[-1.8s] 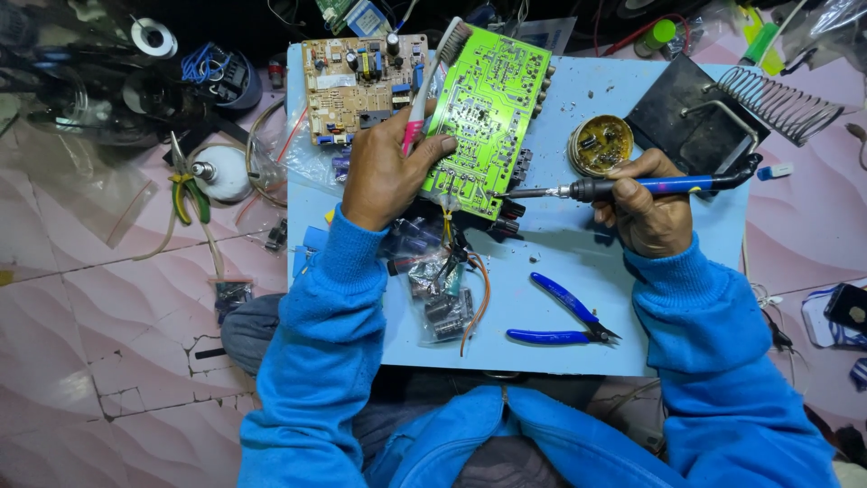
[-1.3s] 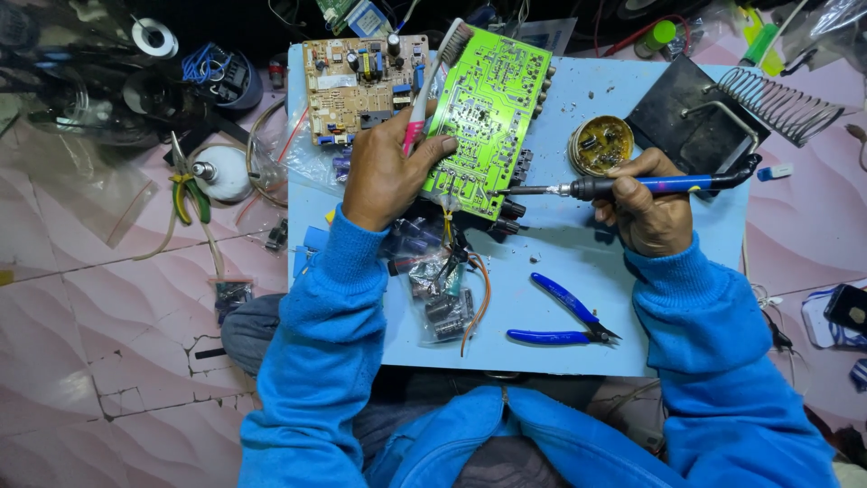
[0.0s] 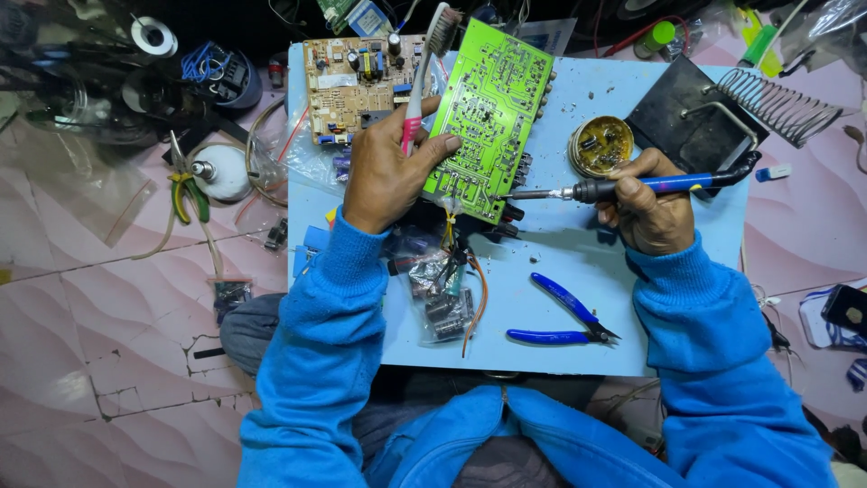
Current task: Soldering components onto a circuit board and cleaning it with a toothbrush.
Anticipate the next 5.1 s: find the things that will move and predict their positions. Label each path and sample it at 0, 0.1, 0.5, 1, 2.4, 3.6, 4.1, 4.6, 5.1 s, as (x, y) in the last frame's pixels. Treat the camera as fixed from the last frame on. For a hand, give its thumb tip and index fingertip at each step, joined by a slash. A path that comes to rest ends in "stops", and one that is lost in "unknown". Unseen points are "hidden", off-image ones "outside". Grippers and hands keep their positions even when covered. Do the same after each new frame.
green circuit board: (488, 121) (489, 122) (488, 121) (486, 117) (484, 105) stops
pink and white toothbrush: (420, 79) (421, 80) (419, 78) (411, 71) (403, 68) stops
left hand: (454, 138)/(437, 104) (453, 138)/(438, 104) (452, 137)/(436, 104) (449, 134)/(433, 101) (450, 127)/(427, 91) stops

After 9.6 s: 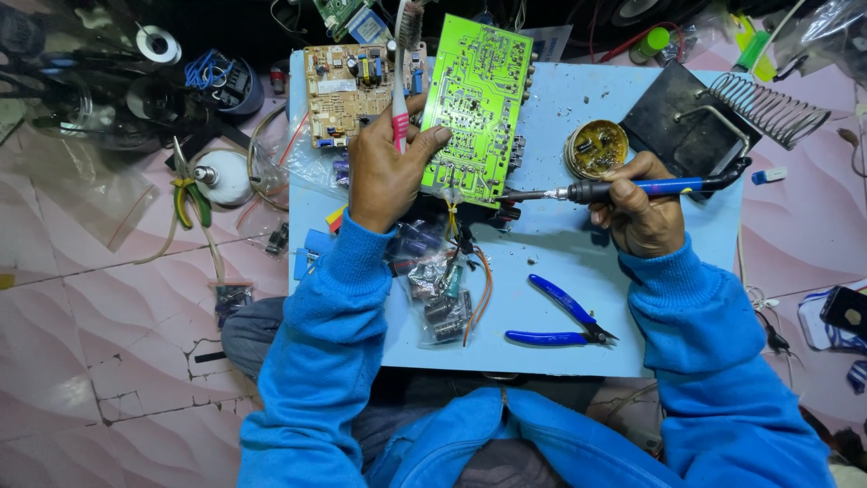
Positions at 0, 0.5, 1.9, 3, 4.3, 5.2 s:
green circuit board: (475, 111) (476, 111) (485, 109) (474, 115) (476, 119) (491, 143)
pink and white toothbrush: (398, 75) (398, 74) (397, 75) (381, 69) (392, 73) (451, 82)
blue soldering iron: (615, 190) (614, 192) (626, 185) (635, 183) (643, 174) (664, 140)
left hand: (444, 132)/(422, 96) (443, 133)/(422, 96) (444, 135)/(429, 90) (432, 127)/(428, 92) (432, 130)/(431, 95) (461, 130)/(444, 144)
right hand: (622, 184)/(618, 176) (620, 185)/(616, 178) (637, 180)/(635, 174) (649, 176)/(641, 171) (660, 162)/(652, 161) (689, 120)/(674, 124)

